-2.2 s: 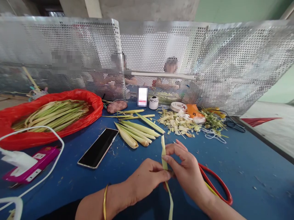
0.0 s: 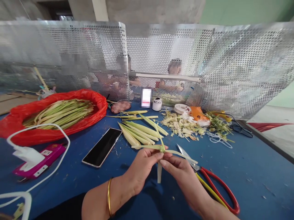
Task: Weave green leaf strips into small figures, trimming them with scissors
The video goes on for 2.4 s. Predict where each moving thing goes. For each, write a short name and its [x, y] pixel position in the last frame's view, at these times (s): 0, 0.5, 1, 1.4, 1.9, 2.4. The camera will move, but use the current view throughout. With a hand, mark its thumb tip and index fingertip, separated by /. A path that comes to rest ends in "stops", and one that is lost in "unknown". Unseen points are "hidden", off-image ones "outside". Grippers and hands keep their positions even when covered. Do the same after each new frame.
left hand: [166, 152]/[170, 148] [167, 152]/[170, 154] [164, 150]/[167, 153] [166, 152]/[165, 157] [168, 151]/[159, 166] [166, 148]/[161, 157]
right hand: [160, 160]/[155, 160] [160, 163]/[165, 173] [158, 164]/[166, 177] [166, 154]/[168, 153] [169, 155]/[169, 163] [169, 156]/[168, 164]

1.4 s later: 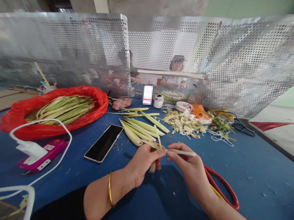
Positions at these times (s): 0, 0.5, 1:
left hand: [168, 149]/[166, 153] [169, 148]/[160, 162] [167, 144]/[162, 154]
right hand: [167, 150]/[169, 150] [170, 152]/[170, 159] [171, 153]/[169, 160]

